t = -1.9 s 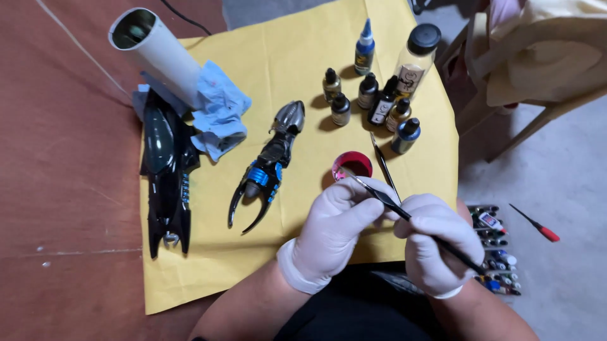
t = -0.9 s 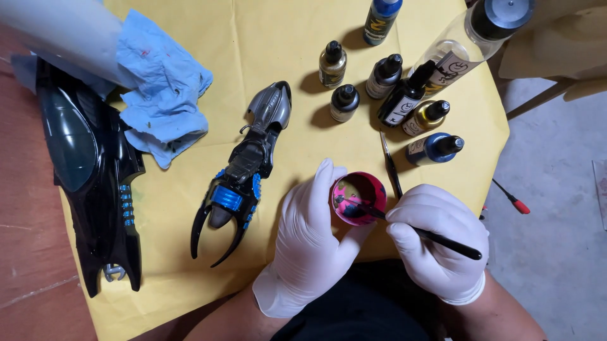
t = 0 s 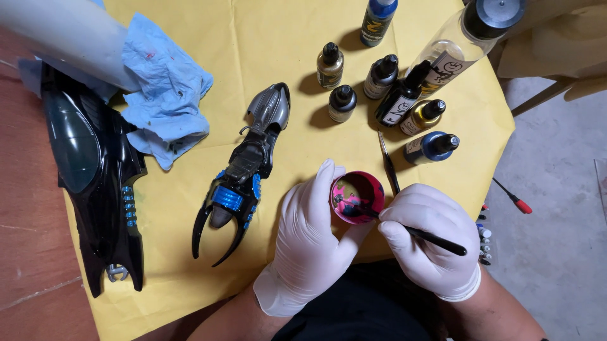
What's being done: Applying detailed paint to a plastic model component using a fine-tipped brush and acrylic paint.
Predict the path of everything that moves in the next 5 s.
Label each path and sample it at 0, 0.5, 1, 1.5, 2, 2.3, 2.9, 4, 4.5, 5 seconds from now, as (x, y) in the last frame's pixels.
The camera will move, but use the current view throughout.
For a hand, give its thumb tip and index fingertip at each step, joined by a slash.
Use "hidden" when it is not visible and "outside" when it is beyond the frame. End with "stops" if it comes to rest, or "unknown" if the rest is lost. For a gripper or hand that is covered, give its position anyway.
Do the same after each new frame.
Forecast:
long black fine-tipped paintbrush: (414, 231) (457, 225) (448, 271) (332, 286) (337, 302) (290, 297) (299, 270) (320, 272) (313, 258) (365, 307)
black, blue and silver pronged model part: (246, 170) (246, 170) (246, 170) (243, 167) (239, 181) (241, 184) (243, 183) (239, 183) (241, 190) (248, 185)
left hand: (370, 213)/(329, 165) (366, 223)/(328, 168) (243, 247)/(188, 214) (238, 238)/(191, 203) (212, 257)/(172, 216) (212, 261)/(178, 219) (215, 261)/(178, 223) (210, 258)/(174, 226) (217, 267)/(180, 227) (253, 263)/(198, 225)
right hand: (384, 226)/(383, 221) (450, 213)/(438, 214) (469, 290)/(463, 279) (311, 277)/(313, 272) (303, 285)/(304, 280) (261, 273)/(257, 276) (268, 248)/(263, 247) (265, 256)/(267, 256) (266, 250)/(267, 246) (315, 304)/(312, 296)

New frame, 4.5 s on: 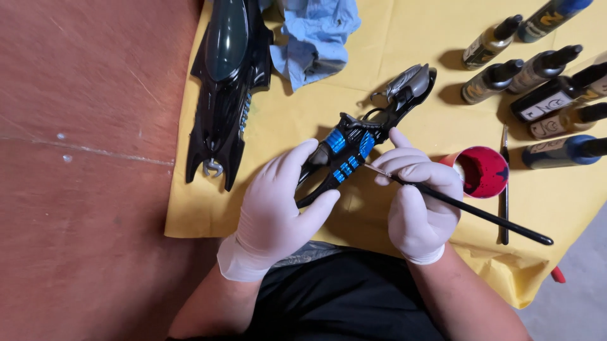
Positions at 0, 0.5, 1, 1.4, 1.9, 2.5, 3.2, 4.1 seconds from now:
long black fine-tipped paintbrush: (457, 204) (493, 264) (525, 281) (527, 286) (503, 265) (481, 251) (465, 240) (452, 247)
black, blue and silver pronged model part: (361, 134) (364, 134) (362, 129) (358, 118) (342, 129) (332, 125) (329, 132) (323, 135)
left hand: (332, 191)/(314, 143) (357, 202)/(332, 146) (384, 145)/(361, 112) (356, 125)/(356, 106) (335, 143)/(337, 121) (331, 144)/(326, 108) (329, 146)/(321, 112) (325, 151)/(320, 118)
right hand: (403, 185)/(406, 181) (438, 247)/(436, 240) (464, 260)/(464, 251) (469, 265)/(473, 252) (447, 245)/(457, 232) (424, 223)/(428, 215) (418, 211)/(421, 204) (396, 209)/(400, 201)

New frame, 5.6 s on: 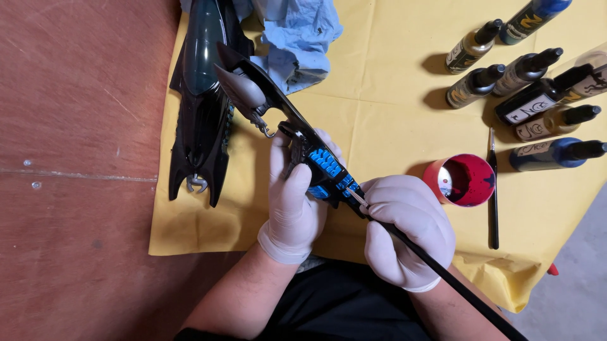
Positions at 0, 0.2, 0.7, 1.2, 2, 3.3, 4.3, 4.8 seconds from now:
long black fine-tipped paintbrush: (436, 266) (437, 266) (437, 267) (439, 267) (439, 265) outside (523, 217) (574, 272)
black, blue and silver pronged model part: (307, 144) (308, 144) (308, 144) (308, 144) (308, 142) (310, 150) (374, 150) (371, 145)
left hand: (308, 166)/(302, 132) (307, 167)/(303, 133) (308, 166)/(304, 133) (309, 166)/(305, 134) (309, 166)/(304, 134) (310, 168)/(309, 123) (371, 163)/(374, 134) (362, 161)/(379, 136)
right hand: (373, 219)/(373, 213) (373, 219)/(373, 212) (374, 221)/(373, 212) (374, 221)/(373, 211) (373, 220)/(373, 211) (575, 247)/(577, 230) (486, 193)/(483, 183) (542, 270)/(539, 249)

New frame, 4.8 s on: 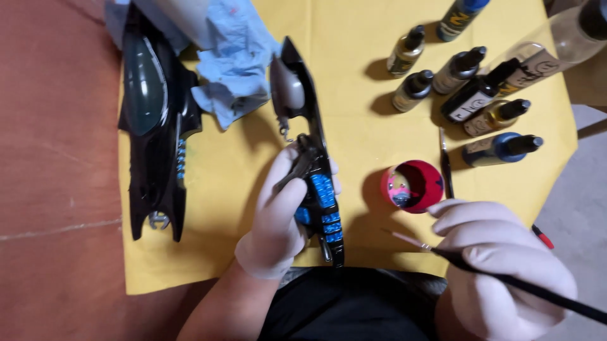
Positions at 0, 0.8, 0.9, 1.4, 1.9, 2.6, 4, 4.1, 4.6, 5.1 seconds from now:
long black fine-tipped paintbrush: (503, 278) (408, 290) (407, 291) (406, 286) stops
black, blue and silver pronged model part: (314, 163) (275, 161) stops
left hand: (306, 181)/(322, 153) (269, 180)/(272, 149) (273, 182)/(272, 149) (272, 183)/(269, 148) stops
right hand: (473, 279)/(472, 257) (367, 254)/(377, 256) (362, 255)/(372, 254) (357, 248)/(360, 244) (353, 245)/(359, 243) stops

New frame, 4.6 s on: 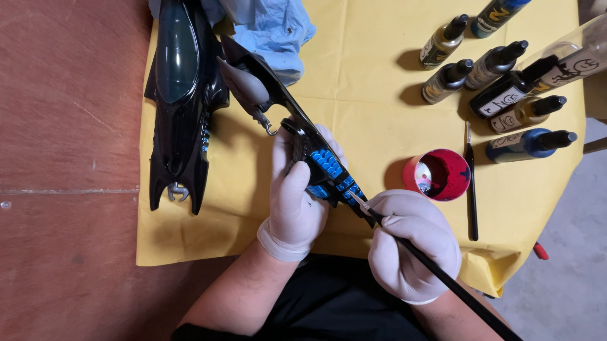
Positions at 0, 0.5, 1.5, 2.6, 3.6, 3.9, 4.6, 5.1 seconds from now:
long black fine-tipped paintbrush: (434, 269) (436, 268) (434, 268) (436, 270) (470, 233) (459, 214) (456, 227) (450, 230)
black, blue and silver pronged model part: (307, 142) (307, 141) (306, 140) (308, 141) (345, 185) stops
left hand: (308, 161)/(302, 124) (306, 162)/(300, 122) (307, 160)/(299, 122) (308, 161)/(301, 123) (337, 170)/(353, 175) (339, 172)/(344, 184) (336, 175)/(347, 175) (337, 175)/(348, 174)
right hand: (381, 231)/(391, 223) (381, 229)/(391, 222) (379, 227)/(390, 220) (380, 227)/(390, 221) (412, 239)/(420, 225) (401, 223)/(411, 217) (380, 225)/(391, 220) (376, 226)/(387, 222)

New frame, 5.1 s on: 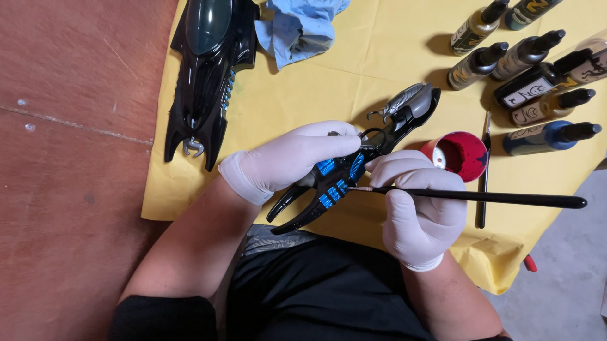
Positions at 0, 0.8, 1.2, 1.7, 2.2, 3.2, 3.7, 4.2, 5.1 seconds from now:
long black fine-tipped paintbrush: (467, 195) (466, 195) (467, 194) (465, 196) (464, 197) (577, 204) (515, 181) (501, 180) (469, 192)
right hand: (392, 187)/(403, 186) (395, 189)/(403, 188) (397, 187)/(404, 185) (395, 188)/(402, 187) (394, 189)/(402, 186) (526, 177)/(530, 173) (474, 165)/(475, 160) (467, 166)/(470, 159) (417, 189)/(426, 189)

